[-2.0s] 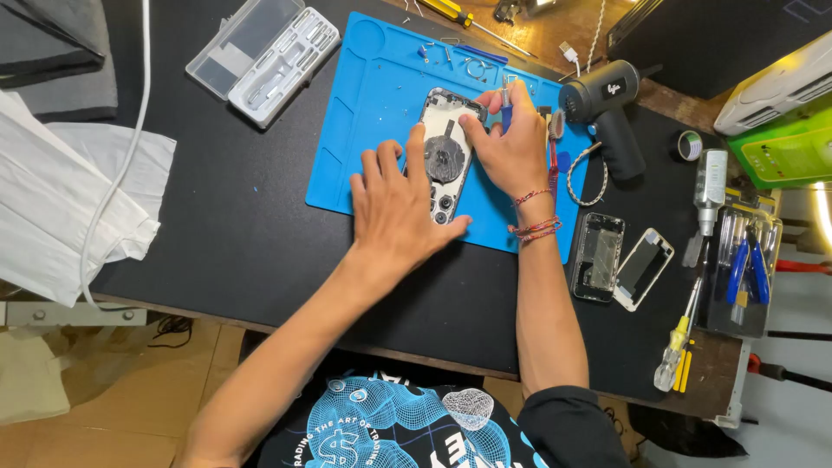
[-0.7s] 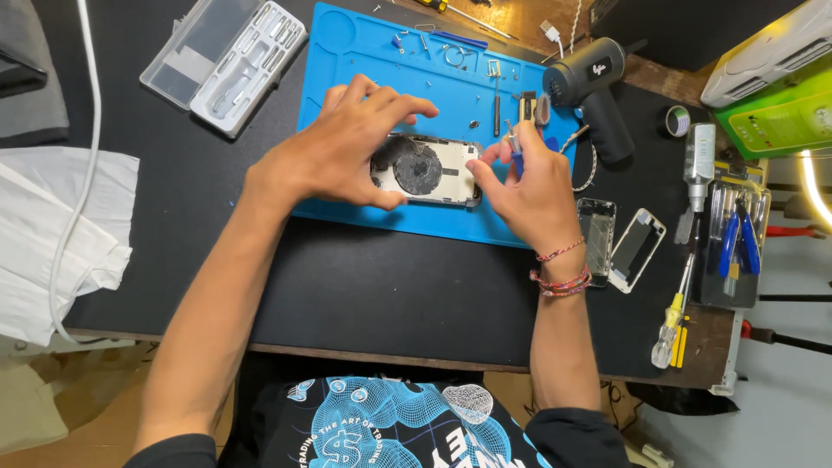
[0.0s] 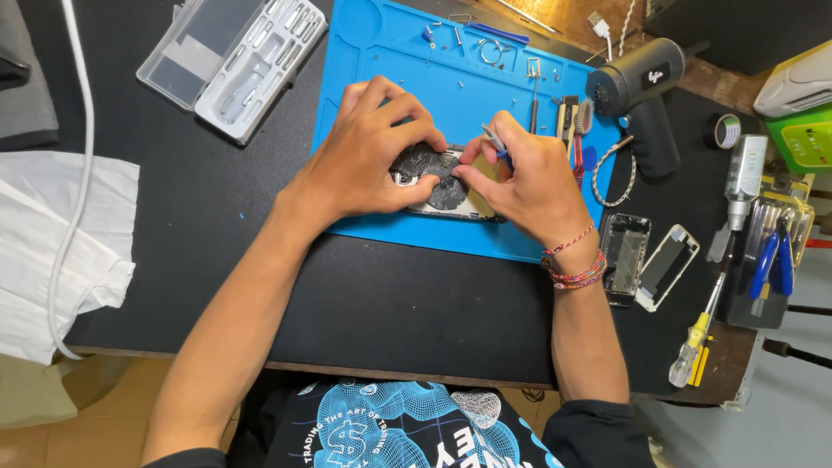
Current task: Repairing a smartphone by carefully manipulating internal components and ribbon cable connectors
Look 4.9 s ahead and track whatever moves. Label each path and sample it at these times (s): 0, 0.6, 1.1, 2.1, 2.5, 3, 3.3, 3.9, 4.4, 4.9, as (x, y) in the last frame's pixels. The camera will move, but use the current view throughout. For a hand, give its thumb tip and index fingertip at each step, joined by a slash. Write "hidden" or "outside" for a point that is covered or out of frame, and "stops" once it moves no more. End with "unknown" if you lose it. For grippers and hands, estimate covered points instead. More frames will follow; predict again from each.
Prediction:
blue precision screwdriver: (498, 147) (491, 152) (489, 156) (536, 126) (529, 70) (554, 103) (562, 106) (508, 131) (475, 137) (487, 128)
tiny square metal bracket: hidden hidden (452, 152) (477, 144) (478, 89) (502, 132) stops
left hand: (433, 178)/(437, 148) (435, 174)/(434, 149) (432, 175)/(435, 149) (430, 177)/(433, 147) (431, 176)/(433, 147) (429, 173)/(433, 143) (426, 167)/(432, 142) (406, 154)/(432, 141) stops
right hand: (458, 170)/(501, 164) (462, 170)/(484, 161) (461, 167)/(485, 161) (479, 139)/(527, 130) (489, 89)/(520, 85) (499, 107)/(545, 113) (523, 117)/(554, 117) (476, 156)/(508, 144) (444, 164)/(474, 147) (454, 145)/(480, 140)

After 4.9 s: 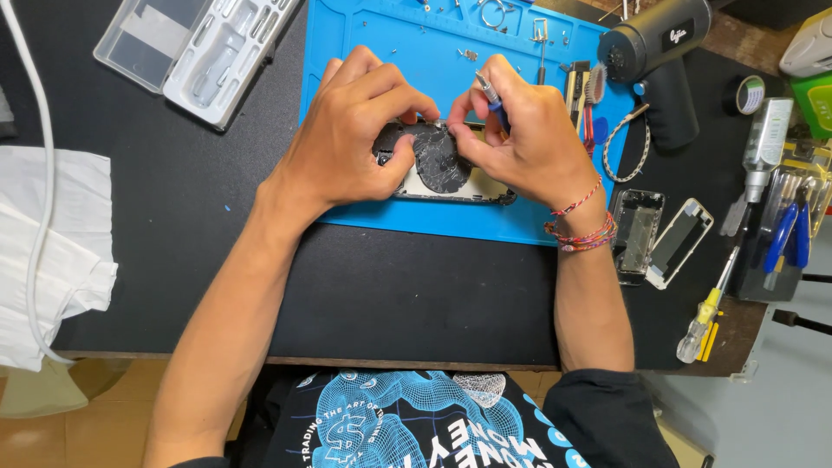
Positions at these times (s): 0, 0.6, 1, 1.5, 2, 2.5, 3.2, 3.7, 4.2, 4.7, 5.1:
blue precision screwdriver: (494, 103) (487, 103) (484, 105) (475, 108) (481, 101) (573, 75) (613, 68) (481, 124) (461, 131) stops
small oblong metal connector cover: hidden hidden hidden (438, 129) (437, 130) (501, 84) (522, 85) stops
left hand: (404, 135)/(428, 123) (413, 135)/(432, 141) (409, 141)/(433, 140) (413, 142)/(424, 143) (417, 139)/(426, 144) (417, 141)/(433, 145) (406, 138)/(447, 116) (375, 126)/(429, 100) (386, 136)/(423, 110) (382, 154)/(416, 119) (383, 148)/(412, 117)
right hand: (457, 123)/(486, 116) (451, 131)/(478, 118) (450, 125)/(475, 115) (449, 122)/(471, 119) (449, 115)/(476, 111) (511, 86)/(564, 89) (539, 76)/(599, 86) (438, 174)/(472, 134) (434, 196)/(449, 137) (435, 210)/(450, 137) (445, 198)/(449, 134)

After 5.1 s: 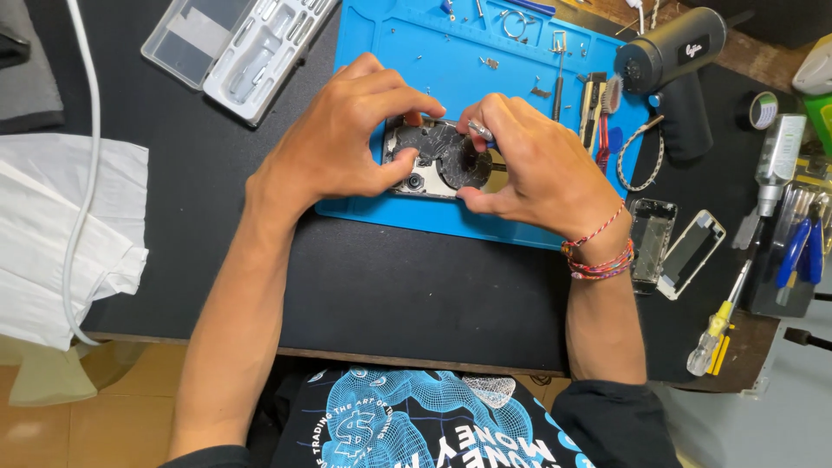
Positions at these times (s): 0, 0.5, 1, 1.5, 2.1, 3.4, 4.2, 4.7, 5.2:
blue precision screwdriver: (484, 133) (487, 133) (486, 135) (529, 133) (569, 98) (572, 88) (568, 96) (611, 54) (603, 79)
black wireless charging coil assembly: (458, 156) (457, 158) (458, 159) (457, 139) (471, 111) (472, 105) (473, 114) (487, 109) (488, 108)
left hand: (408, 147)/(438, 117) (404, 147)/(432, 109) (407, 147)/(432, 111) (397, 131)/(415, 130) (408, 111)/(422, 88) (405, 107)/(422, 79) (406, 108)/(429, 102) (406, 109)/(432, 109) (410, 111)/(433, 108)
right hand: (464, 197)/(471, 135) (462, 199)/(471, 140) (468, 200)/(470, 141) (492, 161)/(519, 144) (505, 85)/(560, 98) (503, 89)/(564, 91) (500, 90)/(553, 109) (553, 31)/(594, 72) (527, 78)/(587, 93)

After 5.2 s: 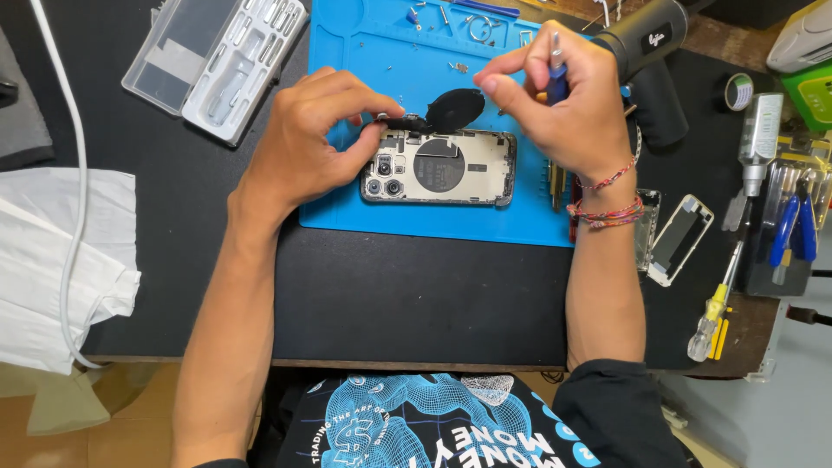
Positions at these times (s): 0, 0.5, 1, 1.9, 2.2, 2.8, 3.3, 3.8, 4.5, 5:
blue precision screwdriver: (556, 74) (537, 80) (534, 72) (528, 74) (528, 75) (527, 76) (518, 81) (481, 110) (513, 94) (523, 100)
black wireless charging coil assembly: (451, 110) (446, 111) (444, 106) (442, 107) (441, 107) (442, 106) (437, 110) (432, 102) (445, 112) (445, 116)
left hand: (377, 119)/(398, 115) (376, 115)/(390, 90) (369, 106)/(379, 64) (376, 114)/(382, 68) (375, 111)/(384, 65) (375, 113)/(379, 51) (377, 117)/(372, 39) (392, 131)/(388, 48) (392, 133)/(392, 56) (386, 125)/(407, 111)
right hand: (485, 79)/(542, 89) (471, 95)/(523, 102) (474, 83)/(521, 89) (471, 87)/(514, 90) (472, 87)/(514, 91) (470, 87)/(514, 94) (465, 94)/(507, 99) (441, 128)/(477, 126) (457, 115)/(505, 113) (459, 117)/(511, 116)

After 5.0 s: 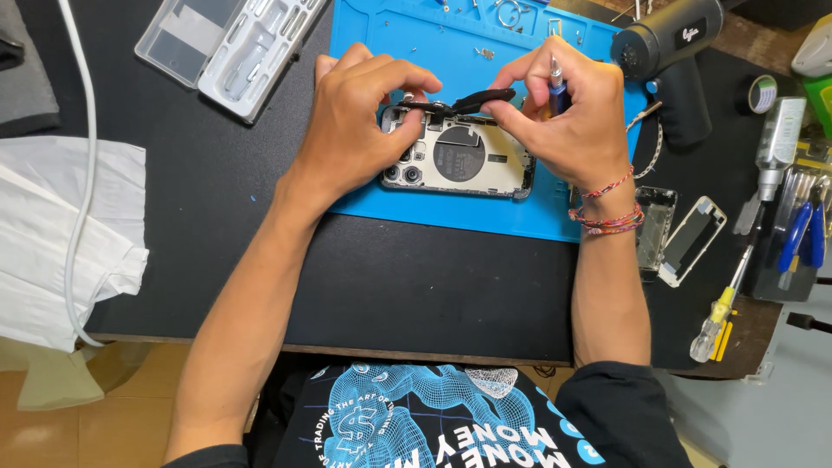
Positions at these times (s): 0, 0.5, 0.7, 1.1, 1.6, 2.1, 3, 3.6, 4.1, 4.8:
blue precision screwdriver: (558, 88) (560, 99) (559, 99) (562, 74) (547, 112) (521, 118) (516, 110) (527, 117) stops
black wireless charging coil assembly: (474, 101) (468, 116) (467, 114) (475, 89) (469, 117) (470, 118) (469, 99) (462, 82) (467, 85) (471, 91)
left hand: (411, 108)/(435, 94) (409, 111)/(416, 110) (408, 113)/(414, 109) (414, 108)/(432, 89) (418, 106)/(425, 108) (420, 106)/(415, 110) (415, 104)/(405, 103) (411, 113)/(412, 97) (412, 108)/(411, 102) (419, 112)/(410, 107)
right hand: (489, 103)/(546, 105) (495, 116)/(550, 116) (495, 116)/(551, 120) (486, 83)/(549, 87) (502, 110)/(519, 103) (520, 120)/(529, 121) (498, 118)/(515, 117) (427, 131)/(443, 134) (432, 121)/(441, 131) (429, 122)/(444, 134)

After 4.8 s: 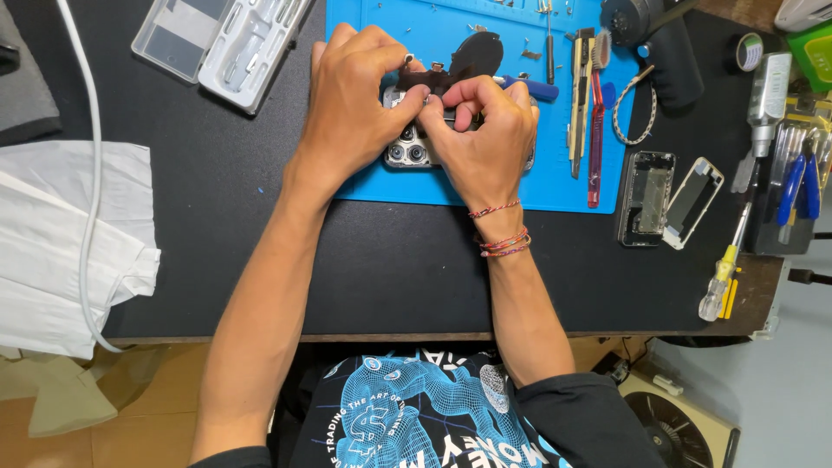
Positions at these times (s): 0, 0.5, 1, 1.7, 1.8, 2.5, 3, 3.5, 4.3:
black wireless charging coil assembly: (471, 61) (471, 58) (476, 62) (476, 64) (477, 66) (480, 72) (481, 73) (475, 89) (480, 81)
left hand: (420, 88)/(411, 83) (420, 87)/(416, 82) (419, 86)/(423, 84) (421, 86)/(428, 84) stops
right hand: (431, 97)/(446, 108) (434, 98)/(447, 106) (436, 97)/(443, 101) (438, 98)/(443, 106) (439, 101)/(445, 102) (438, 108)/(438, 107) (438, 108)/(440, 103) (443, 116)/(440, 95) (445, 117)/(439, 97)

